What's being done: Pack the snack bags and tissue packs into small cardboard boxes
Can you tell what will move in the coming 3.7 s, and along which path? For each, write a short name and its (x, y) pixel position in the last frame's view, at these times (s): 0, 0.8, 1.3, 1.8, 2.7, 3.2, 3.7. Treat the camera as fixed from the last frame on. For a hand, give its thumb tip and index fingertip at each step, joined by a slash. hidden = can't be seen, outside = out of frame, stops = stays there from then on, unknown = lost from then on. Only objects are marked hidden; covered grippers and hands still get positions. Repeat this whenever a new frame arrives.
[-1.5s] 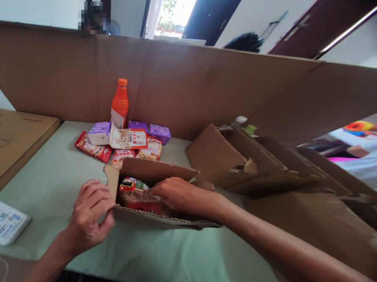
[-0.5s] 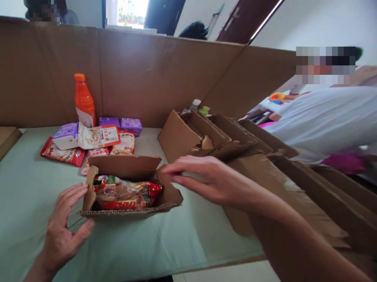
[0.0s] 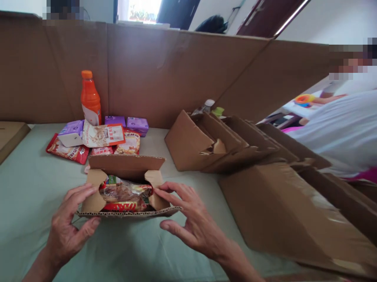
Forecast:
small cardboard box: (127, 190) (126, 194) (130, 193) (122, 201) outside outside outside
left hand: (94, 210)/(95, 191) (99, 198)/(97, 174) (98, 203)/(104, 188) (90, 245)/(89, 208) outside unknown
right hand: (156, 220)/(151, 191) (156, 202)/(147, 181) (153, 218)/(146, 183) (144, 210)/(134, 186) (78, 203)/(77, 195) (82, 203)/(78, 192) (194, 139)/(197, 143)

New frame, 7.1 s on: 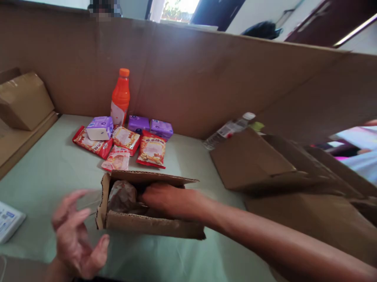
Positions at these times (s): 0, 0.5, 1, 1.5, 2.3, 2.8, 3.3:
small cardboard box: (150, 205) (154, 202) (162, 228) (151, 203) (151, 206) (122, 200) (107, 198)
white and orange snack bag: (125, 197) (154, 207) (154, 207) (154, 207) hidden hidden hidden
right hand: (150, 202)/(147, 207) (194, 227)/(189, 209) (219, 248)/(191, 242) (191, 208)/(189, 206) (190, 239)/(176, 192) (155, 215)/(144, 179) (134, 201)/(127, 175)

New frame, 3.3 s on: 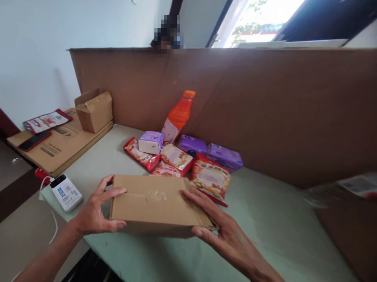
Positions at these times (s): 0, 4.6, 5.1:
purple tissue pack: (225, 157) (239, 165) (311, 236)
right hand: (190, 222)/(182, 190) (220, 154)/(225, 147) (293, 217)/(291, 203)

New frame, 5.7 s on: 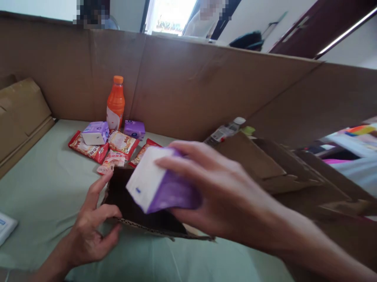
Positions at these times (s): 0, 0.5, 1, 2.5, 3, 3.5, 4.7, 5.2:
small cardboard box: (150, 208) (156, 210) (158, 212) (145, 204) (152, 203) (72, 211) (54, 128) (53, 120)
purple tissue pack: (164, 182) (141, 200) (140, 206) hidden hidden hidden hidden hidden
left hand: (112, 218)/(121, 217) (109, 225)/(118, 225) (110, 224)/(120, 227) (117, 200)/(119, 176) (122, 217)/(123, 190) (32, 253)/(26, 229) (48, 130)/(36, 123) (74, 143)/(66, 136)
right hand: (174, 197)/(158, 165) (146, 219)/(126, 184) (150, 216)/(144, 199) (185, 206)/(183, 183) (177, 231)/(175, 198) (101, 214)/(90, 181) (69, 180)/(63, 175) (78, 187)/(72, 177)

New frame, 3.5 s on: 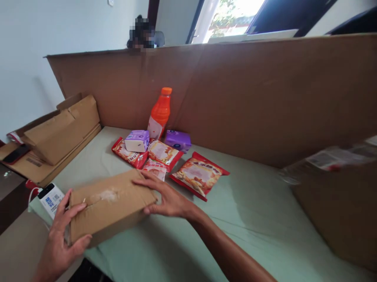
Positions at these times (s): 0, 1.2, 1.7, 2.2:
small cardboard box: (112, 205) (101, 129) (100, 122) (100, 122)
red snack bag: (129, 154) (129, 154) (129, 154) (146, 153)
left hand: (86, 228)/(84, 207) (99, 131)/(91, 125) (117, 144)/(112, 137) (138, 150)/(132, 144)
right hand: (144, 215)/(133, 181) (110, 177)/(106, 171) (118, 184)/(113, 175) (159, 201)/(155, 192)

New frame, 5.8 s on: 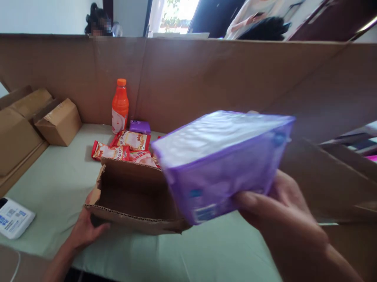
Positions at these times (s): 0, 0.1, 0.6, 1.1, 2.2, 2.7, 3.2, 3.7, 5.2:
small cardboard box: (135, 200) (136, 205) (139, 202) (137, 195) (137, 209) (138, 207) (139, 198) (137, 197) (44, 168)
purple tissue pack: (221, 164) (169, 174) (129, 205) (135, 196) (135, 196) (135, 196) (135, 196) (135, 196) hidden
left hand: (109, 222)/(102, 194) (110, 221)/(103, 194) (111, 221)/(101, 192) (98, 219)/(87, 187) (94, 223)/(98, 226) (92, 218)/(97, 221) (102, 199)/(108, 191) (108, 193)/(100, 167) (43, 183)/(25, 178)
right hand: (208, 190)/(199, 153) (183, 193)/(177, 157) (147, 209)/(136, 198) (180, 204)/(167, 188) (183, 209)/(172, 208) (189, 206)/(175, 187) (190, 235)/(178, 194) (162, 203)/(173, 172) (66, 174)/(68, 162)

